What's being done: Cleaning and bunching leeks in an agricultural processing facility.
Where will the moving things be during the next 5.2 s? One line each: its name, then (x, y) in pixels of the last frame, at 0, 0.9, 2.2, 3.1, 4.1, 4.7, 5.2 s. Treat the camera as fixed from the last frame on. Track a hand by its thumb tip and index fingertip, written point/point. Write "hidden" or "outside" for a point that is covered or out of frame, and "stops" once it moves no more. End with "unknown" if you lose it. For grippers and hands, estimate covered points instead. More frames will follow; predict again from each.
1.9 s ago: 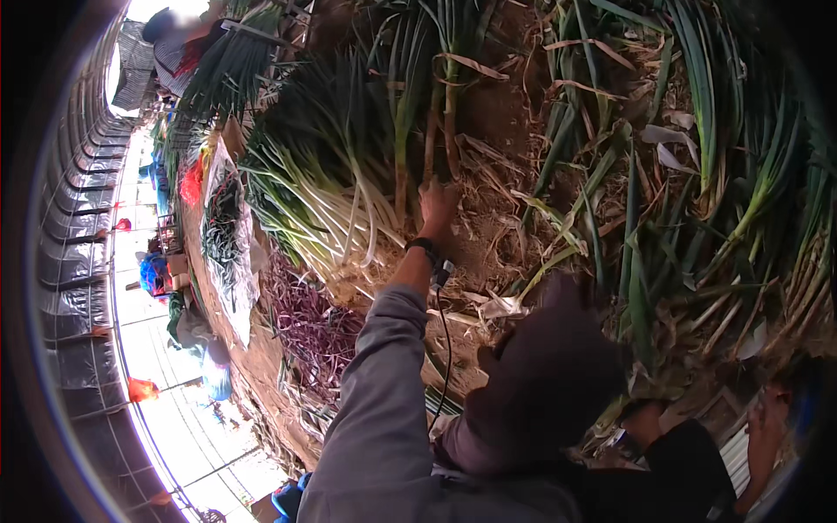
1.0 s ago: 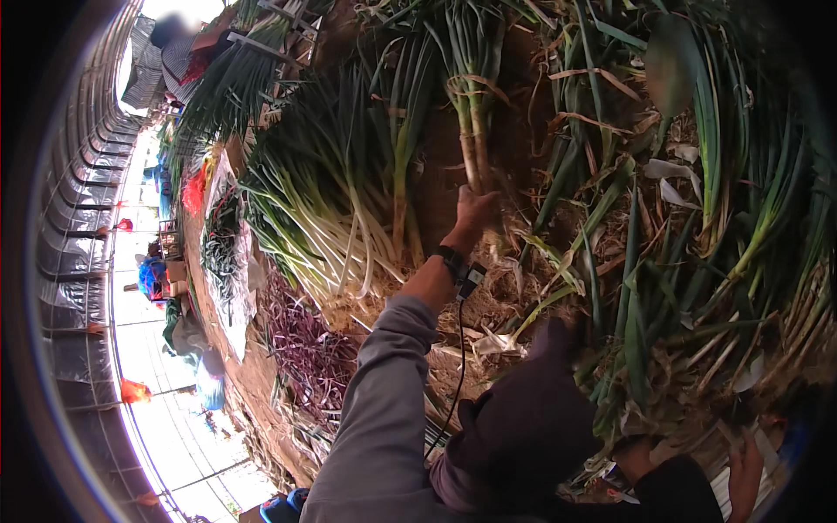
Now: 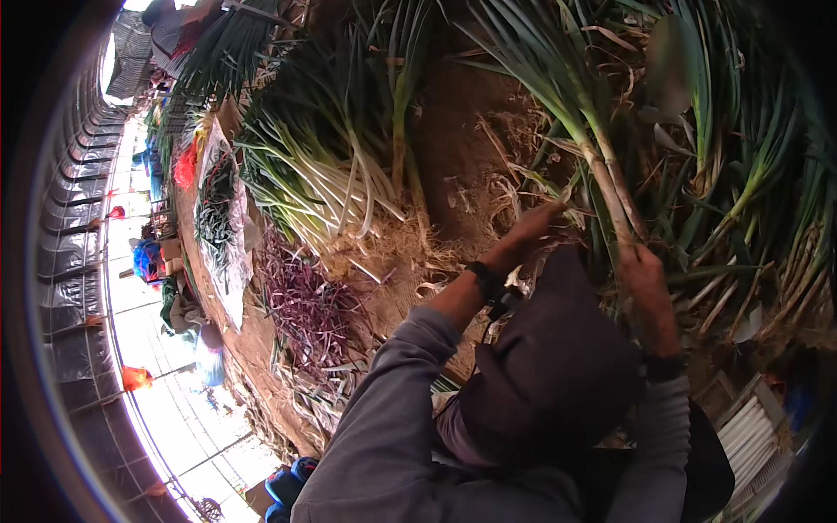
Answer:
leek with long white stalk: (588, 152) (710, 71) (765, 260) (733, 141) (769, 202) (766, 212) (753, 163)
left hand: (560, 202)/(572, 210) outside/(703, 11) unknown
right hand: (623, 244)/(618, 259) (716, 379)/(722, 349) (781, 340)/(786, 310) (662, 338)/(677, 319) (754, 298)/(756, 286) (754, 308)/(764, 303) (735, 352)/(733, 346)

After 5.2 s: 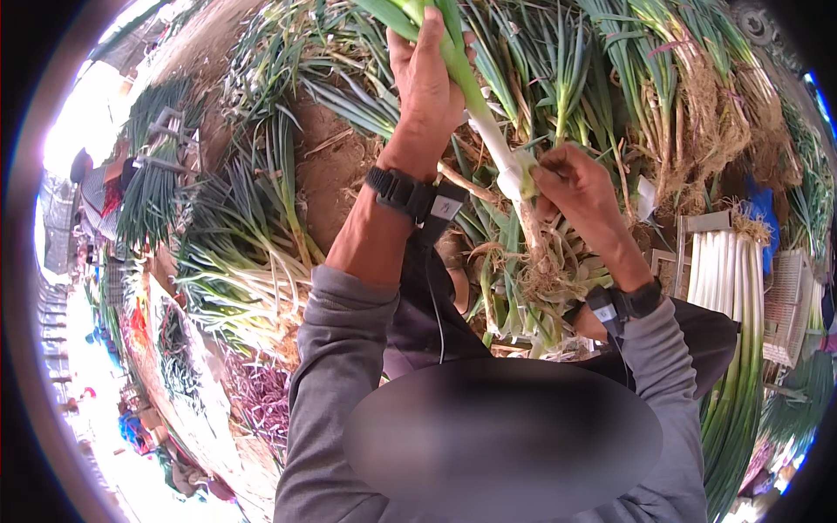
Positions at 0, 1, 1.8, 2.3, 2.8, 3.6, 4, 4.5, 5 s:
leek with long white stalk: (466, 81) (367, 74) (357, 77) (374, 69) (349, 79) (372, 63) (387, 58) (400, 77) (404, 75)
left hand: (439, 15)/(424, 7) (328, 19)/(313, 23) (338, 47)/(359, 49) (351, 46)/(377, 53) (322, 51)/(341, 54) (356, 36)/(362, 36) (374, 29)/(386, 30) (361, 46)/(378, 56) (389, 30)/(394, 37)
right hand: (538, 173)/(541, 175) (500, 198)/(508, 171) (525, 215)/(529, 209) (571, 261)/(577, 249) (664, 286)/(661, 264) (537, 213)/(541, 201) (546, 230)/(557, 226) (537, 242)/(545, 243) (533, 226)/(536, 223)

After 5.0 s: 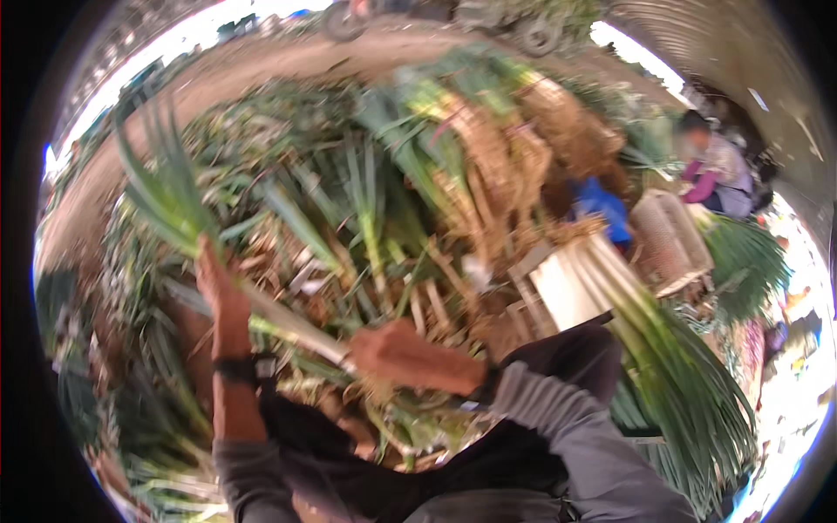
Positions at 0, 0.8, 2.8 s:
leek with long white stalk: (229, 277) (247, 269) (246, 263)
right hand: (368, 358)/(368, 354) (397, 386)/(409, 383) (365, 374)/(358, 364)

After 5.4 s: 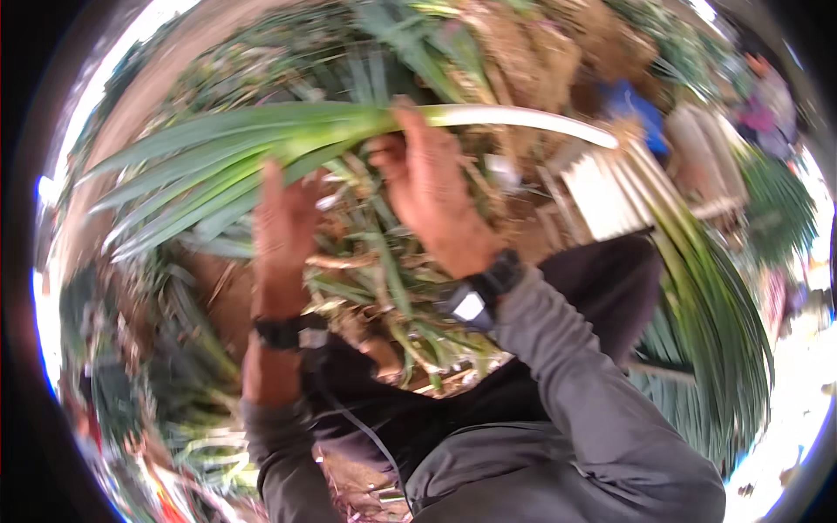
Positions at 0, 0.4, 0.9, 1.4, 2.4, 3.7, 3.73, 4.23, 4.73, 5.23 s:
leek with long white stalk: (373, 123) (581, 86) (785, 173) (689, 237) hidden hidden hidden hidden hidden hidden
leek with thick stalk and drooping leaves: hidden (279, 248) (279, 248) (279, 248) hidden (294, 261) (298, 262) (286, 274) (242, 213) (302, 208)
left hand: (266, 164)/(302, 148) (366, 144)/(382, 128) (432, 152)/(435, 152) (454, 170)/(448, 177) (361, 96)/(376, 90) (314, 388)/(320, 388) (315, 385)/(321, 385) (253, 274)/(273, 267) (178, 189)/(188, 173) (247, 183)/(248, 161)
right hand: (407, 111)/(393, 116) (575, 69)/(564, 82) (785, 181)/(792, 169) (687, 246)/(694, 242) (689, 202)/(685, 187) (362, 279)/(359, 265) (362, 279)/(359, 266) (356, 294)/(344, 279) (373, 304)/(355, 279) (303, 215)/(303, 205)

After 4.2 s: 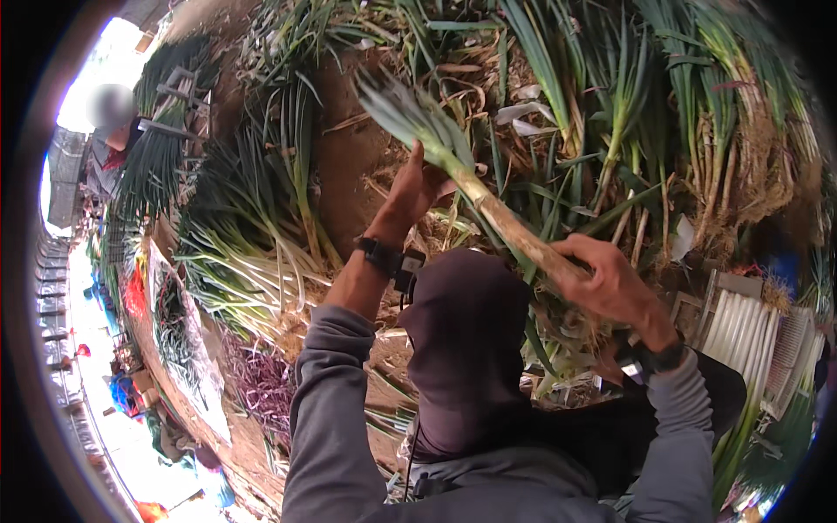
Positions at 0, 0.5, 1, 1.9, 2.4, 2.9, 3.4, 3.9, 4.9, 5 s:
leek with thick stalk and drooping leaves: (463, 177) (501, 89) (597, 160) (506, 104) (519, 108) (566, 105) (601, 133) (598, 138) (514, 95) (506, 99)
left hand: (415, 145)/(440, 152) outside (639, 107)/(610, 63) (520, 9)/(510, 1) (567, 35)/(554, 18) (566, 38)/(584, 48) (627, 89)/(630, 79) (615, 82)/(602, 59) (504, 7)/outside (487, 2)/outside
right hand: (557, 277)/(550, 248) (581, 310)/(581, 271) (625, 187)/(614, 166) (561, 286)/(565, 276) (584, 243)/(597, 217) (603, 231)/(594, 189) (626, 148)/(632, 123) (638, 145)/(639, 134) (584, 270)/(585, 248) (579, 279)/(578, 263)

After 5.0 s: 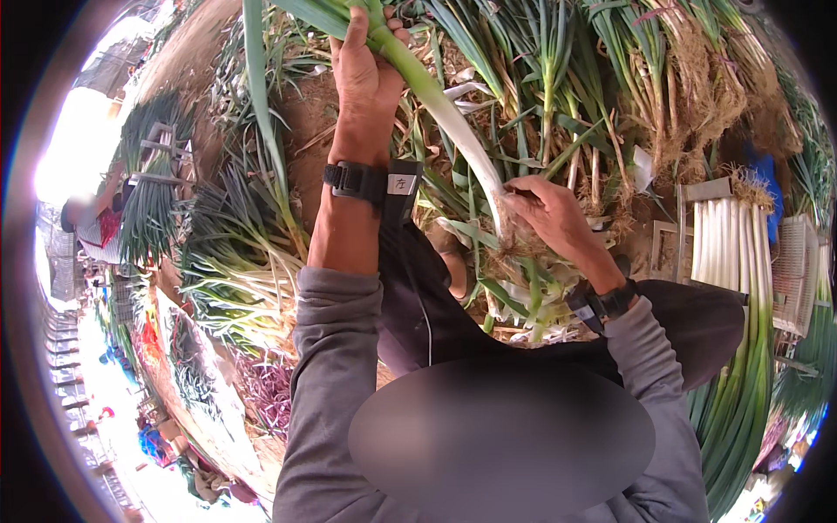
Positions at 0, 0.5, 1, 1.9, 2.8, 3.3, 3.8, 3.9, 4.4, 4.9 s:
leek with thick stalk and drooping leaves: (416, 76) (404, 69) (429, 61) (445, 66) (448, 72) (473, 64) (479, 70) (475, 66) (428, 60) (460, 86)
left hand: (363, 11)/(366, 3) (366, 11)/(355, 6) (398, 13)/(376, 6) (426, 19)/(402, 10) (437, 35)/(399, 18) (445, 21)/(435, 17) (455, 17)/(426, 3) (458, 20)/(425, 2) (397, 16)/(354, 7) (438, 16)/outside
right hand: (511, 199)/(510, 188) (537, 234)/(535, 224) (500, 146)/(508, 134) (499, 173)/(504, 167) (520, 165)/(528, 153) (537, 171)/(545, 164) (520, 151)/(528, 134) (520, 149)/(528, 141) (524, 218)/(533, 212) (545, 270)/(550, 263)

